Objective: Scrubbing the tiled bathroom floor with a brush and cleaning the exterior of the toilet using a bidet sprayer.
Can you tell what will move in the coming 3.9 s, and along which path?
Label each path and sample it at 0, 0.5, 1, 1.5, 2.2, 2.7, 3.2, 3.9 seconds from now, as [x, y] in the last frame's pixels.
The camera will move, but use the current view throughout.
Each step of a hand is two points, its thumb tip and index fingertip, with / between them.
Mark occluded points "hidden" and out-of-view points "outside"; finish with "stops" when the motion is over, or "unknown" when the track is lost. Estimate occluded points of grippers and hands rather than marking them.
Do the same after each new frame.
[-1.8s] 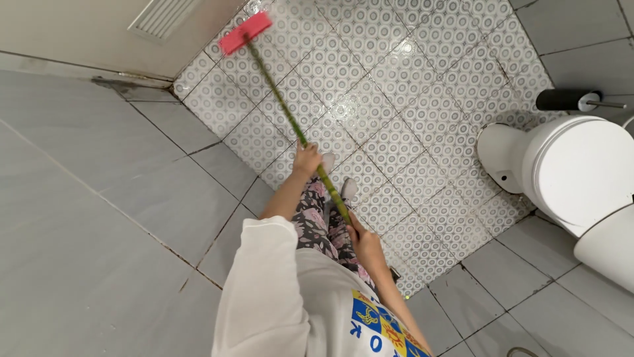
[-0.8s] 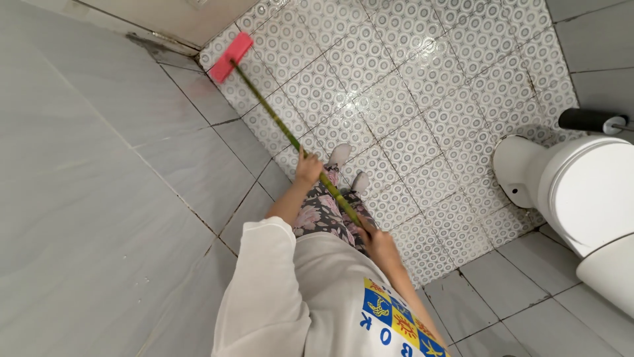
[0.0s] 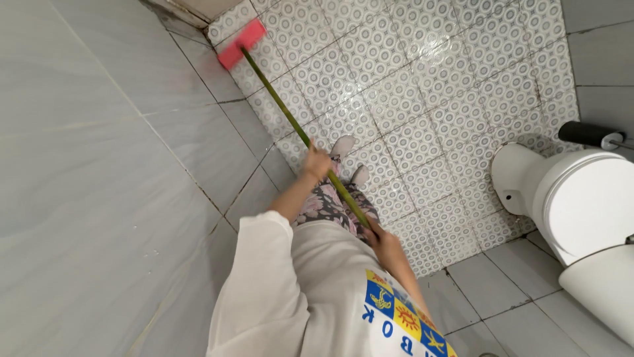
red floor brush with long green handle: [295, 126] [302, 131] [343, 177] [332, 183] [355, 177] [421, 212] [448, 176] [489, 222]
left hand: [326, 165]/[322, 164] [334, 163]/[330, 161] [369, 210]/[368, 204] [347, 209]/[351, 198] [369, 201]/[362, 198] [398, 237]/[389, 229] [411, 203]/[408, 200] [457, 250]/[447, 248]
right hand: [366, 232]/[367, 215] [373, 231]/[375, 215] [431, 281]/[434, 264] [391, 282]/[397, 254] [387, 264]/[389, 248] [411, 317]/[416, 321] [421, 271]/[401, 278] outside

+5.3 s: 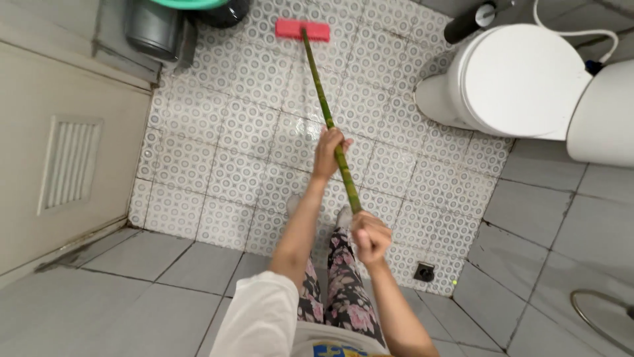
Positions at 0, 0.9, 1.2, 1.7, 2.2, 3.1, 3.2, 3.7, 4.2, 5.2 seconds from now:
red floor brush with long green handle: [326, 109] [228, 200] [205, 181] [361, 195] [387, 185] [256, 179] [250, 182] [444, 229] [398, 155] [497, 246]
left hand: [351, 139]/[340, 146] [277, 198]/[274, 210] [245, 179]/[245, 191] [401, 212]/[393, 218] [416, 215]/[406, 221] [276, 211]/[277, 206] [267, 211]/[268, 205] [468, 270]/[473, 261] [400, 193]/[393, 191] [478, 276]/[477, 277]
right hand: [359, 229]/[360, 241] [342, 327]/[331, 317] [310, 261]/[307, 274] outside unknown

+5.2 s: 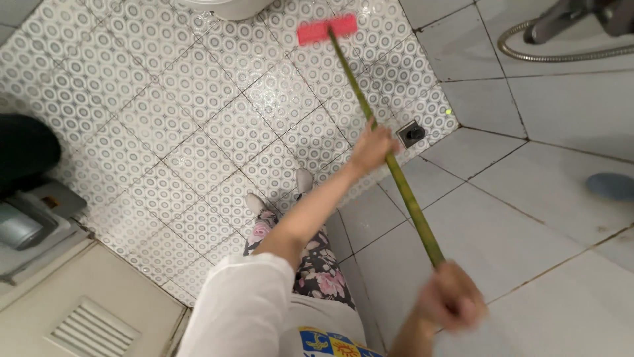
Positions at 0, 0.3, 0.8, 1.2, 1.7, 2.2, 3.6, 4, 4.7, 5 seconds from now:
red floor brush with long green handle: [369, 113] [364, 80] [357, 70] [350, 74] [350, 79] [371, 101] [384, 65] [370, 55] [373, 57] [369, 71]
left hand: [391, 151]/[391, 151] [379, 120]/[375, 112] [370, 104]/[361, 97] [366, 104]/[354, 103] [368, 109]/[358, 107] [383, 141]/[380, 137] [379, 119]/[377, 117] [343, 102]/[344, 103] [351, 96]/[341, 100] [353, 110]/[345, 115]
right hand: [461, 294]/[454, 304] [414, 243]/[402, 251] [383, 221]/[371, 231] [372, 226]/[362, 237] [390, 241]/[375, 247] [454, 323]/[421, 314] [430, 297]/[405, 288] [369, 236]/[358, 243] [365, 232]/[362, 242] [406, 277]/[385, 279]

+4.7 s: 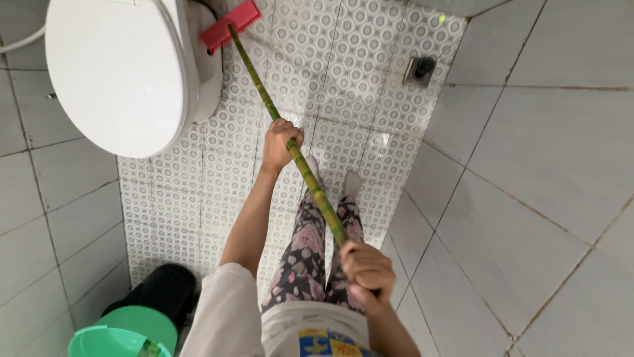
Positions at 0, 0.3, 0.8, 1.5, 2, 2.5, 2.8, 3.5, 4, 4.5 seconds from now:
red floor brush with long green handle: [272, 110] [274, 129] [258, 117] [282, 104] [270, 108] [274, 105] [274, 110] [250, 208] [280, 156] [273, 215]
left hand: [301, 132]/[295, 142] [307, 146]/[303, 155] [297, 122]/[293, 134] [316, 128]/[315, 128] [307, 134]/[305, 135] [306, 129]/[304, 131] [316, 122]/[308, 128] [293, 199]/[294, 197] [334, 150]/[330, 156] [319, 205]/[317, 200]
right hand: [349, 288]/[360, 290] [404, 322]/[401, 319] [369, 283]/[372, 285] [432, 257]/[408, 273] [408, 262]/[390, 275] [369, 257]/[368, 265] [356, 257]/[357, 267] [417, 249]/[402, 266] [509, 236]/[479, 260] [454, 240]/[434, 263]

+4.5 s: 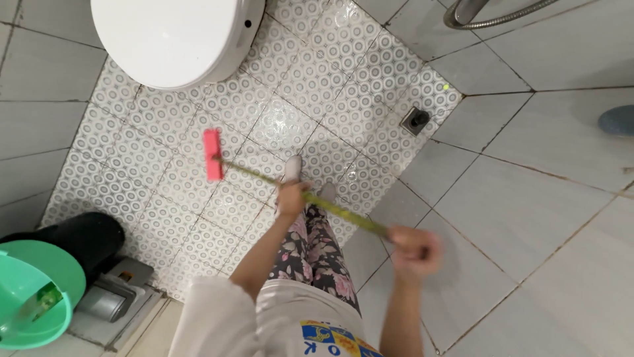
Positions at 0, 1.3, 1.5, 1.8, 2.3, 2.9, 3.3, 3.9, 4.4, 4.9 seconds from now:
red floor brush with long green handle: [272, 180] [290, 204] [240, 232] [165, 266] [69, 291] outside outside outside outside outside
left hand: [309, 190]/[307, 186] [348, 189]/[343, 196] [307, 195]/[307, 200] [237, 202]/[243, 208] [145, 199]/[158, 210] [149, 228]/[135, 235] [153, 219]/[139, 232] [136, 206]/[116, 224] [166, 254]/[167, 269] [215, 341]/[222, 345]
right hand: [433, 239]/[411, 255] [561, 352]/[518, 335] [453, 331]/[464, 314] [312, 343]/[326, 313] outside/[36, 342] outside outside outside outside outside

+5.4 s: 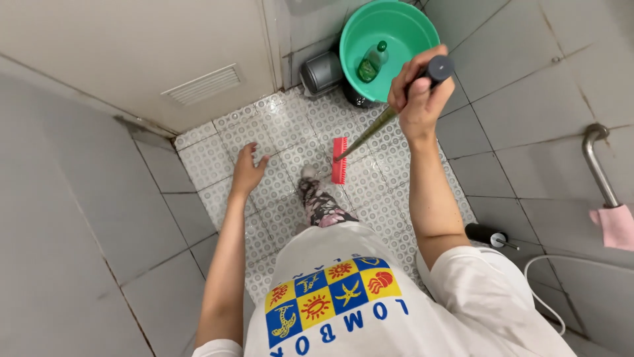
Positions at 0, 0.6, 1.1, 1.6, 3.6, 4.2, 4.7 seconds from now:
red floor brush with long green handle: [374, 127] [350, 29] outside outside hidden outside outside
left hand: [269, 155]/[256, 142] [281, 76]/[277, 64] outside outside outside stops
right hand: [424, 84]/[415, 74] outside outside outside unknown

